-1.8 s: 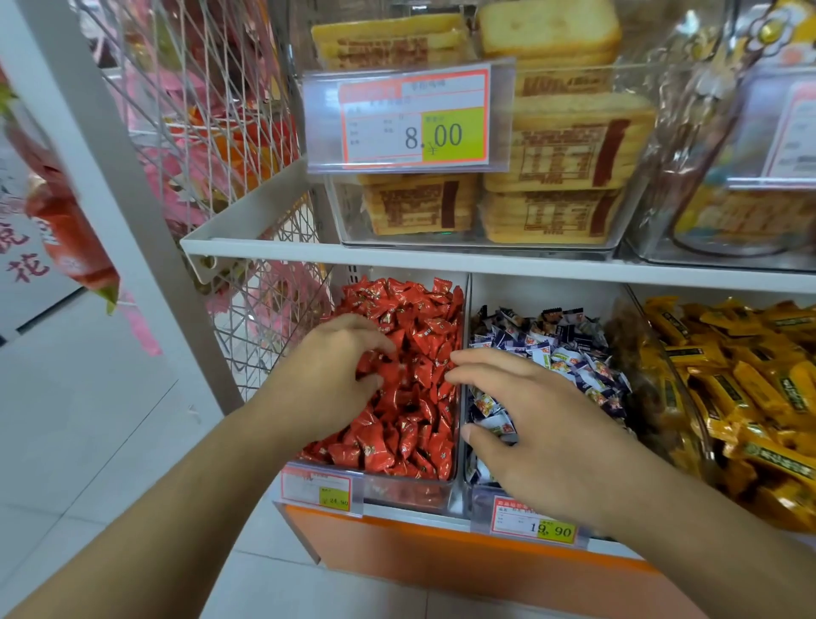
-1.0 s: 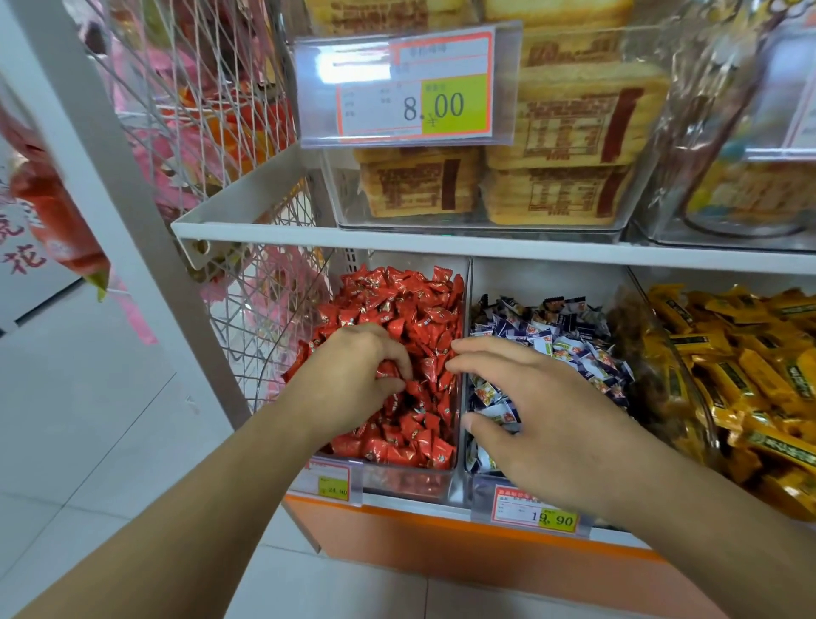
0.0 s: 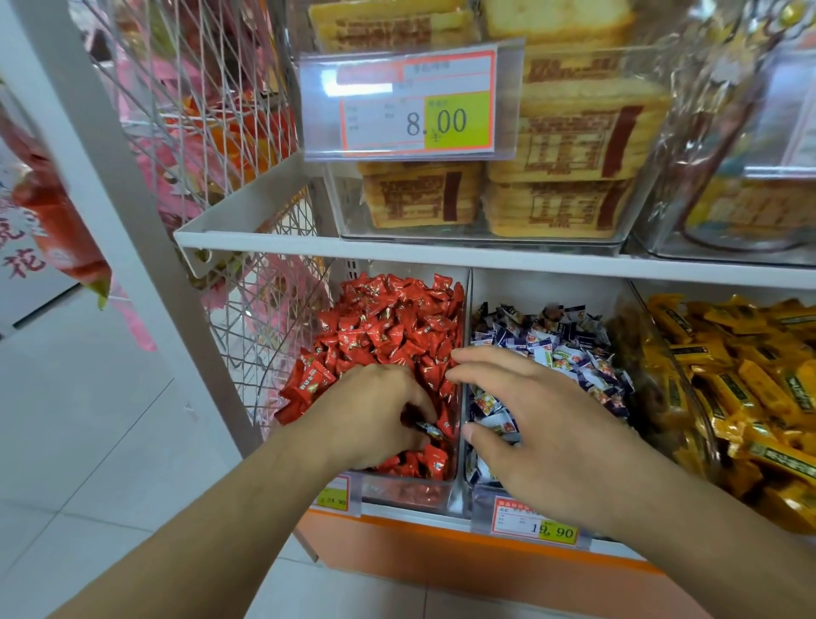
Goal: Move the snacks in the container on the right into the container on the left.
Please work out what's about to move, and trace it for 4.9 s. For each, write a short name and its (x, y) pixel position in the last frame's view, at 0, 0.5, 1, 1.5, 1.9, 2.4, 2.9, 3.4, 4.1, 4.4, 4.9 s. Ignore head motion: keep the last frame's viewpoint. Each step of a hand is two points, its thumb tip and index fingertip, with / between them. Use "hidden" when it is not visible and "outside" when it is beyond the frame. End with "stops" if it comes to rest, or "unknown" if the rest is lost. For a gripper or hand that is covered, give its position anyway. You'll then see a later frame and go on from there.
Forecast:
small purple-and-white wrapped candy: (430, 429) (428, 361) hidden hidden hidden hidden hidden hidden hidden hidden hidden
left hand: (432, 439)/(440, 413) (424, 371)/(419, 365) (437, 462)/(453, 419) (435, 448)/(436, 434) (404, 375)/(416, 358) (409, 451)/(438, 422) (420, 389)/(436, 381) (391, 463)/(418, 429) (399, 388)/(414, 364) (409, 407)/(431, 369) (410, 431)/(427, 423)
right hand: (463, 417)/(441, 359) (461, 399)/(443, 342) (539, 368)/(534, 323) (450, 416)/(435, 404) stops

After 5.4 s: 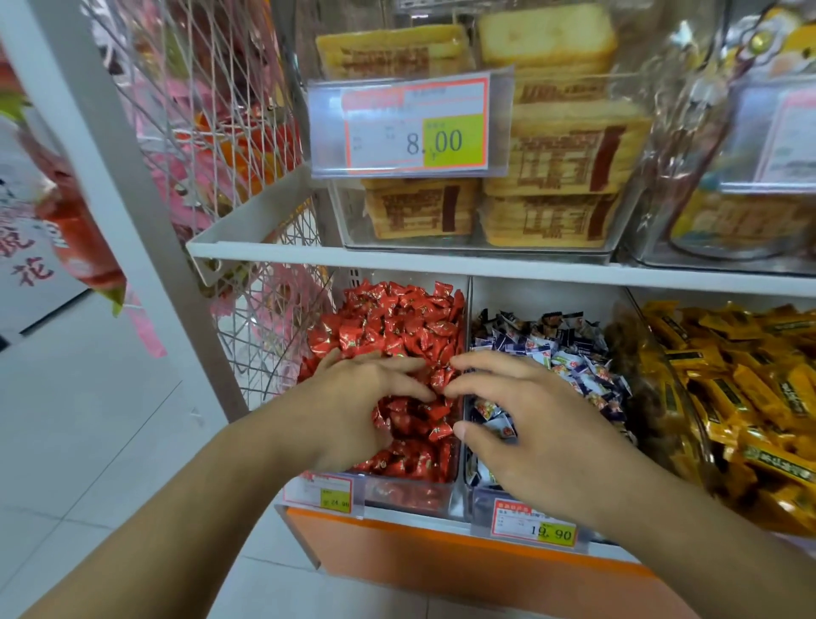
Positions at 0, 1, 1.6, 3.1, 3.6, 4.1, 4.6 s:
left hand: (390, 430)/(440, 392) (424, 424)/(449, 388) (453, 355)/(452, 326) unknown
right hand: (452, 422)/(437, 387) (454, 416)/(440, 386) (450, 419)/(440, 388) (451, 420)/(439, 391) (471, 413)/(439, 372) (512, 430)/(496, 362) (549, 390)/(539, 354)

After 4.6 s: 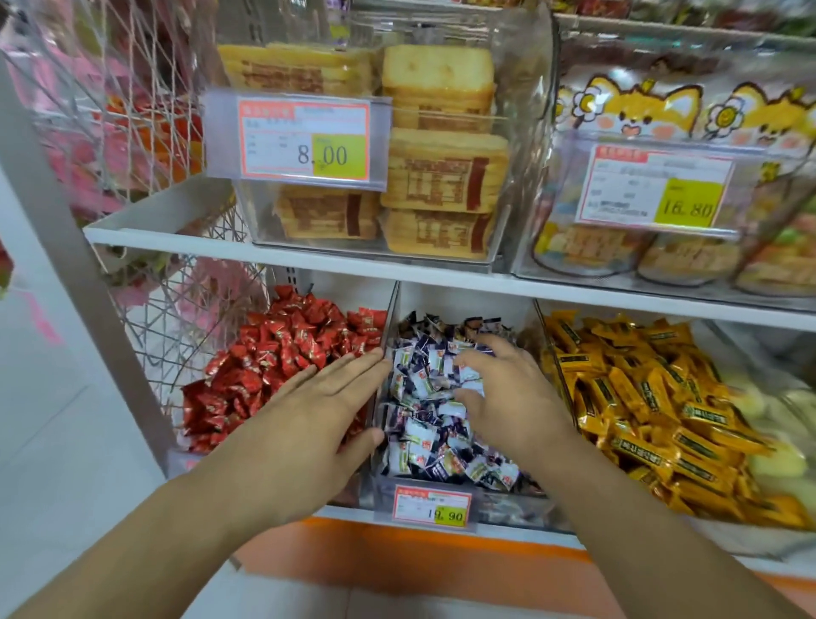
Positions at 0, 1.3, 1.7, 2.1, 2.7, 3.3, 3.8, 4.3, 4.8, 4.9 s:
left hand: (385, 422)/(394, 342) (392, 425)/(405, 342) (386, 422)/(399, 341) (382, 427)/(395, 345) (381, 422)/(391, 342) (379, 424)/(391, 342) (203, 452)/(174, 349) (218, 441)/(163, 342) (223, 441)/(169, 333) (223, 442)/(173, 332)
right hand: (458, 388)/(452, 355) (424, 387)/(423, 345) (415, 438)/(405, 400) (435, 373)/(432, 352) (399, 458)/(397, 404) (416, 391)/(414, 372) (226, 421)/(198, 343) (291, 377)/(277, 335) (218, 435)/(198, 397) (224, 449)/(210, 409)

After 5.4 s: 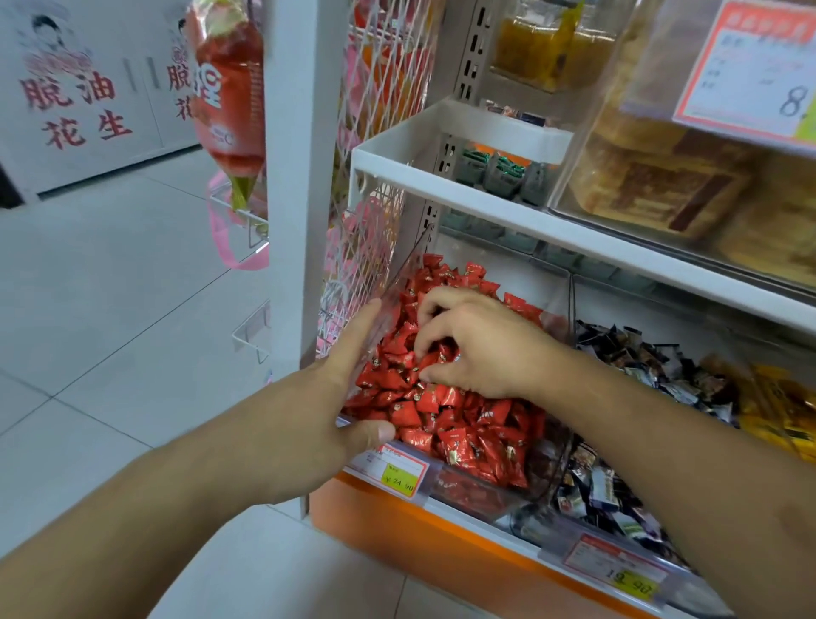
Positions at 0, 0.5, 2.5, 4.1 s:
right hand: (414, 378)/(413, 359) (458, 325)/(451, 312) (435, 392)/(413, 372) (447, 364)/(447, 367)

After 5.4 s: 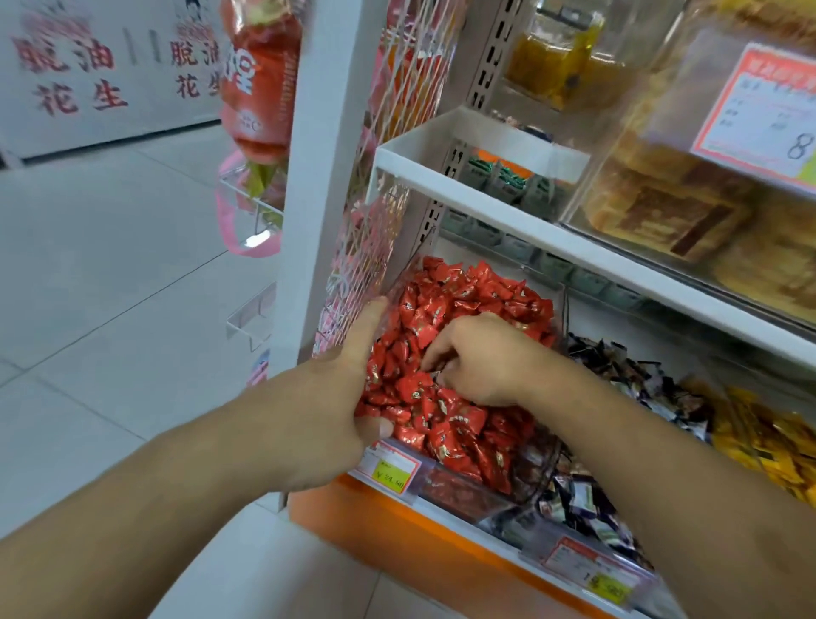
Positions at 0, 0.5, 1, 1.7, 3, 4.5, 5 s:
small purple-and-white wrapped candy: (437, 376) (435, 378) (438, 371) (442, 360) (451, 359) hidden hidden
right hand: (441, 371)/(422, 366) (454, 368)/(430, 372) (435, 384)/(431, 382) (463, 356)/(455, 351) (466, 344)/(464, 348) (432, 354)/(425, 333) (464, 340)/(435, 305)

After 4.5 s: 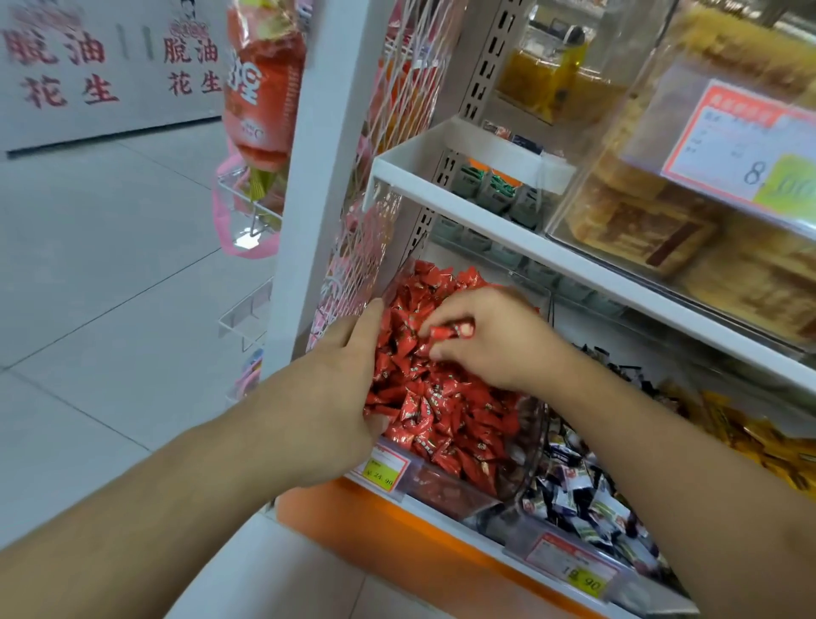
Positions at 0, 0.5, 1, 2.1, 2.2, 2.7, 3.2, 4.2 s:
handful of red wrapped candies: hidden hidden hidden hidden hidden hidden (425, 397) (455, 320)
right hand: (422, 355)/(416, 335) (453, 342)/(425, 308) (406, 428)/(379, 412) (461, 387)/(428, 399) (446, 382)/(421, 390) (427, 412)/(407, 389) (412, 441)/(396, 376) (437, 337)/(435, 333)

